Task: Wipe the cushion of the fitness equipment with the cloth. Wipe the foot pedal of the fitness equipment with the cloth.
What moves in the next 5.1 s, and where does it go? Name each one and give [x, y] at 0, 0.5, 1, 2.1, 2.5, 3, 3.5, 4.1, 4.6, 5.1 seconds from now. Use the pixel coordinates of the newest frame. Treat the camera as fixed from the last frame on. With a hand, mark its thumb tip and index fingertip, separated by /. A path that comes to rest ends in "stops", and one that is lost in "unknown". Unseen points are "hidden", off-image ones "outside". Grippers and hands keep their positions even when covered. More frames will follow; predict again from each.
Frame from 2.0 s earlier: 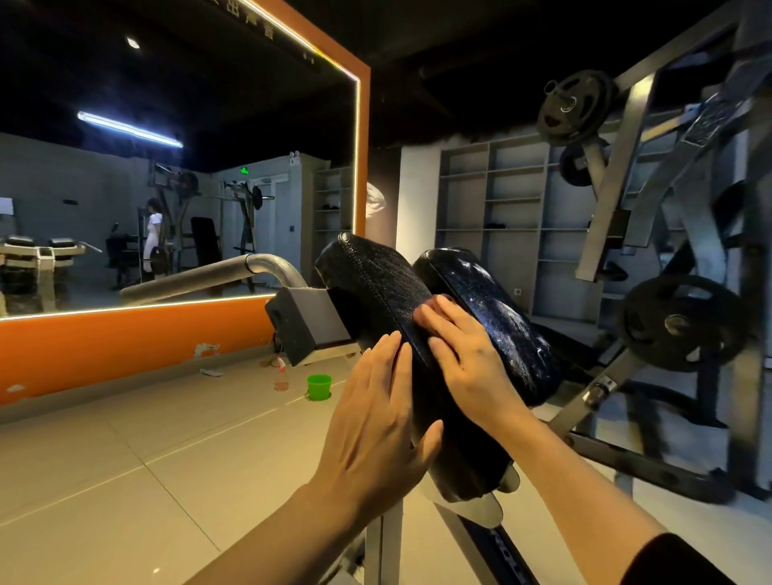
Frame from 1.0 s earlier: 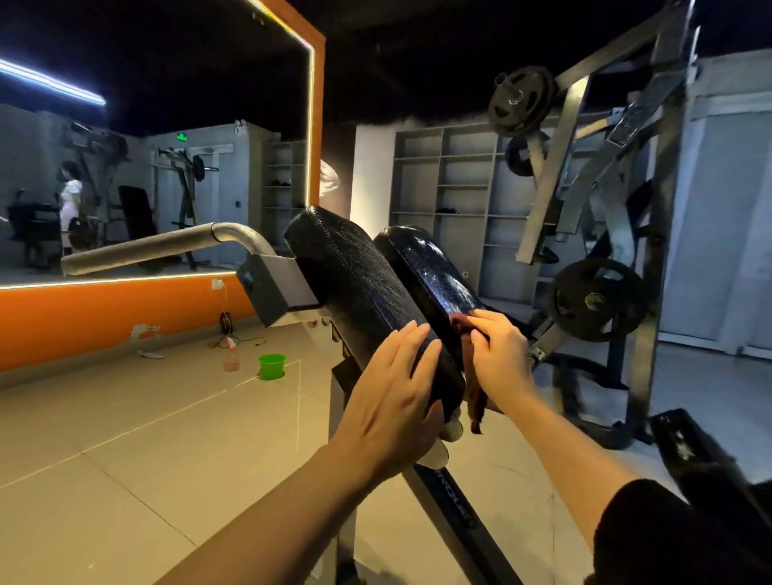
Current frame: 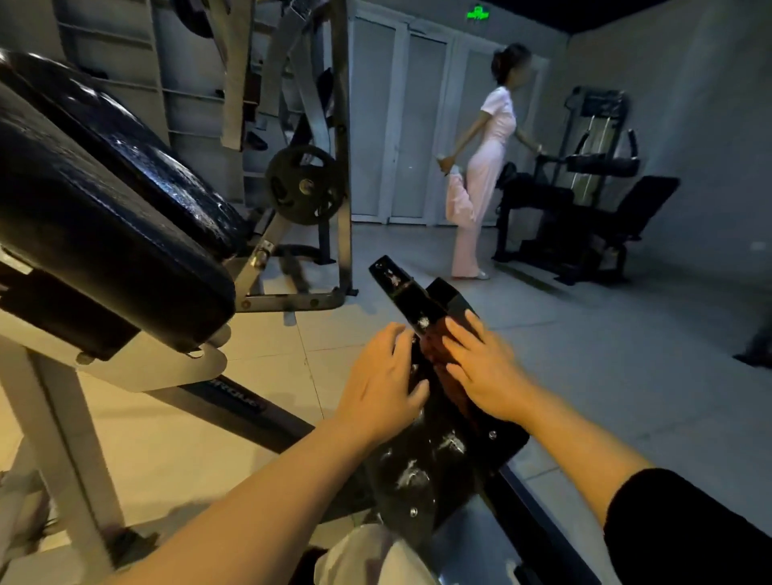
dark reddish-brown cloth: [442, 355] [436, 362] [452, 343] [444, 343] [442, 322] [441, 309] [476, 342] [432, 301] [463, 334] [460, 325]
left hand: [431, 374]/[418, 320] [436, 345]/[428, 308] [461, 333]/[448, 300] [446, 339]/[451, 310] [444, 335]/[452, 308] [436, 317]/[441, 292] [462, 353]/[479, 329] [425, 307]/[428, 286] [458, 349]/[465, 320] [457, 347]/[463, 320]
right hand: [446, 358]/[441, 323] [432, 341]/[425, 300] [443, 396]/[489, 332] [453, 365]/[491, 331] [452, 361]/[491, 330] [447, 366]/[491, 330] [460, 353]/[471, 331] [452, 365]/[495, 328] [452, 355]/[496, 326] [448, 363]/[496, 325]

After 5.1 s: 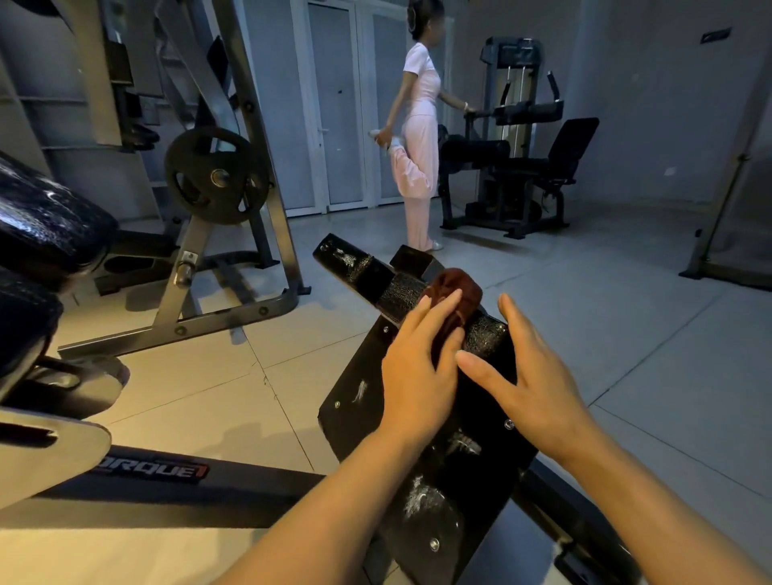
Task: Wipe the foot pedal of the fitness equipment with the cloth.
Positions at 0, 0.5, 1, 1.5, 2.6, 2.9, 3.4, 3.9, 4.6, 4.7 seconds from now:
dark reddish-brown cloth: [454, 296] [429, 282] [488, 322] [444, 286] [438, 294] [450, 358] [422, 389] [416, 372] [442, 303] [447, 312]
left hand: [457, 327]/[457, 288] [425, 312]/[425, 275] [477, 359]/[483, 312] [442, 313]/[445, 277] [429, 331]/[439, 283] [436, 359]/[445, 278] [412, 371]/[421, 356] [386, 334]/[374, 335] [436, 331]/[446, 298] [445, 338]/[462, 308]
right hand: [458, 356]/[501, 285] [462, 373]/[498, 292] [474, 378]/[485, 299] [466, 375]/[505, 294] [461, 374]/[505, 293] [451, 385]/[495, 275] [471, 384]/[463, 352] [481, 382]/[488, 319] [482, 354]/[490, 313] [468, 358]/[488, 315]

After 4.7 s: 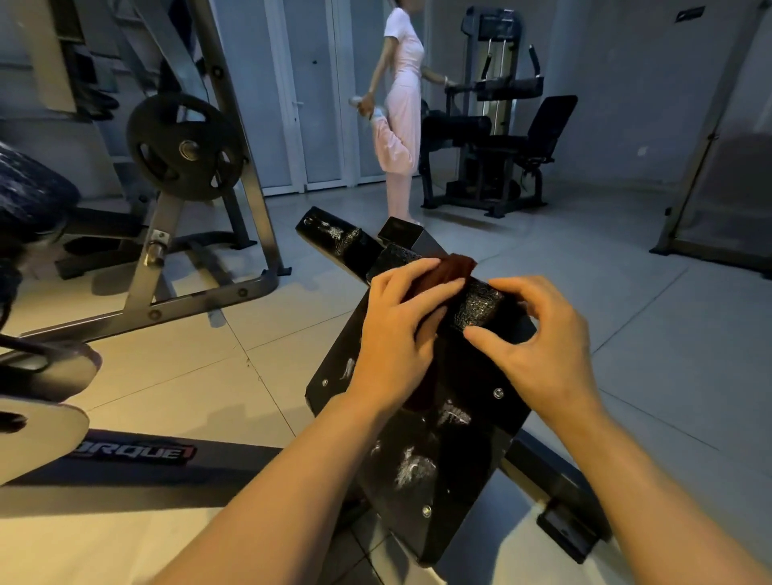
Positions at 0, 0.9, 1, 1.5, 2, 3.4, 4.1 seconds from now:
dark reddish-brown cloth: [442, 280] [378, 275] [375, 252] [387, 241] [414, 290] [452, 298] [510, 309]
left hand: [439, 307]/[457, 276] [381, 272]/[379, 246] [375, 259]/[375, 233] [384, 262]/[393, 237] [409, 289]/[419, 254] [439, 305]/[448, 270] [491, 341]/[507, 298]
right hand: [463, 326]/[483, 282] [448, 336]/[479, 290] [450, 337]/[481, 289] [452, 339]/[480, 286] [462, 350]/[484, 279] [475, 340]/[488, 281] [492, 369]/[521, 278]

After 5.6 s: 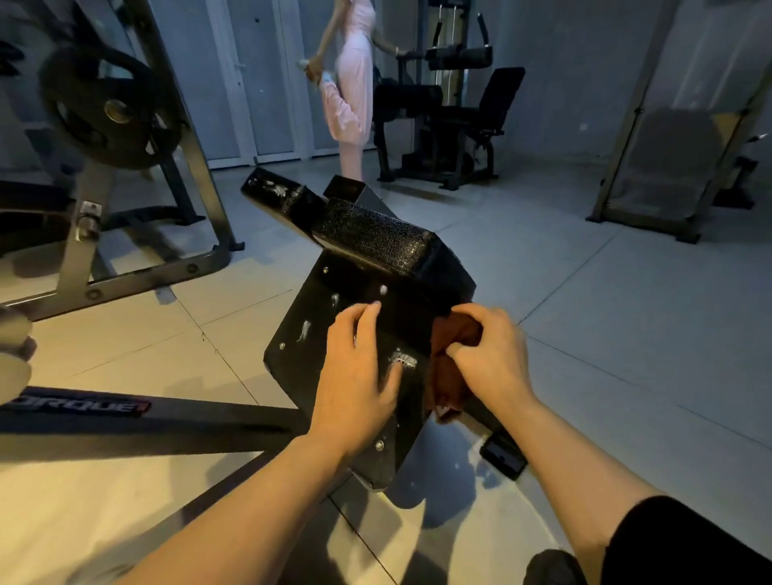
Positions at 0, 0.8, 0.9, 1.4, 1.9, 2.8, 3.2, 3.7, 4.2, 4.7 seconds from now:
dark reddish-brown cloth: [450, 359] [344, 271] [316, 240] [343, 304] [376, 373] [380, 312] [352, 300] [336, 295] [369, 302] [332, 272]
left hand: [403, 366]/[381, 303] [328, 264]/[313, 229] [314, 246]/[294, 213] [337, 303]/[322, 295] [356, 371]/[373, 356] [331, 315]/[320, 255] [329, 303]/[318, 243] [334, 295]/[332, 266] [376, 290]/[365, 278] [317, 262]/[305, 253]
right hand: [455, 347]/[450, 307] [404, 310]/[406, 245] [402, 308]/[404, 245] [416, 339]/[417, 289] [389, 380]/[374, 345] [394, 324]/[388, 306] [369, 307]/[363, 288] [352, 330]/[340, 288] [400, 305]/[380, 250] [401, 297]/[377, 250]

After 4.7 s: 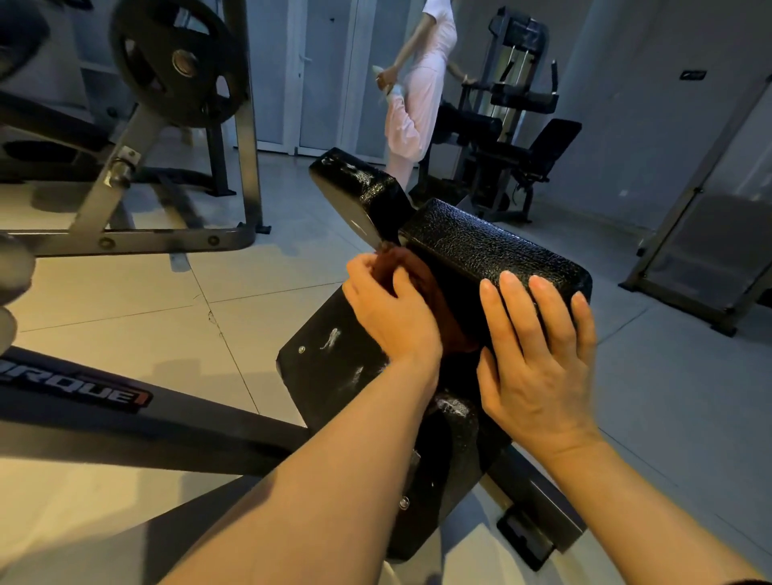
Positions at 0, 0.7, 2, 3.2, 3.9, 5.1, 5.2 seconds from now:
dark reddish-brown cloth: [416, 287] [415, 280] [448, 345] [452, 351] [446, 297] [481, 385] [456, 381]
left hand: [400, 270]/[391, 257] [396, 275]/[392, 261] [419, 308]/[400, 305] [446, 335]/[431, 317] [468, 311]/[446, 289] [474, 388]/[470, 373] [454, 389]/[450, 379]
right hand: [499, 338]/[497, 275] [516, 354]/[530, 290] [524, 421]/[567, 341] [502, 395]/[549, 319] [522, 408]/[556, 321] [477, 416]/[510, 348] [455, 408]/[472, 345]

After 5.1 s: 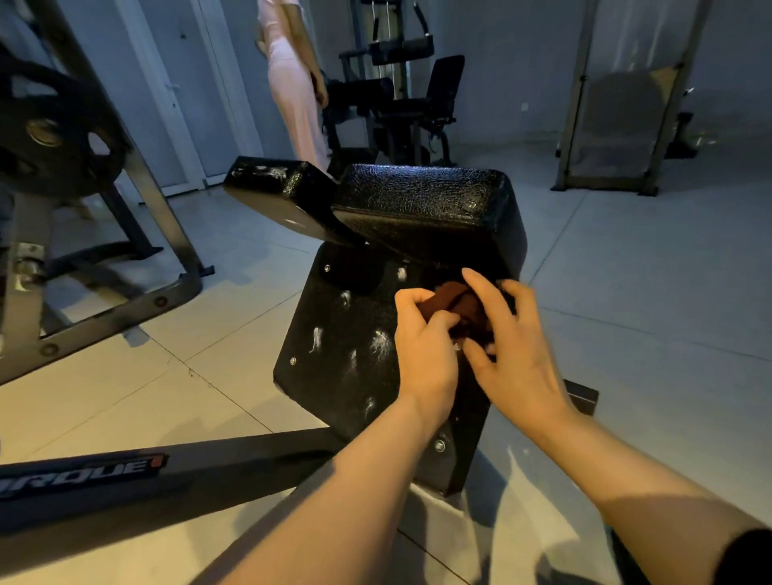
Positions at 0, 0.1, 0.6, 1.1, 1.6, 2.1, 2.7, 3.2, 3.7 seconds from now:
dark reddish-brown cloth: [456, 309] [435, 315] [427, 277] [411, 269] [372, 244] [352, 233] [405, 275] [431, 295] [401, 291]
left hand: [451, 314]/[443, 303] [434, 322]/[428, 315] [392, 259]/[398, 255] [376, 262]/[384, 250] [341, 243]/[376, 239] [326, 238]/[360, 236] [348, 245]/[374, 236] [348, 245]/[370, 241] [349, 254]/[372, 252]
right hand: [464, 337]/[467, 266] [443, 340]/[435, 279] [442, 313]/[420, 282] [429, 296]/[409, 270] [378, 271]/[363, 249] [352, 270]/[339, 236] [423, 300]/[411, 279] [440, 338]/[431, 297] [416, 320]/[402, 294]

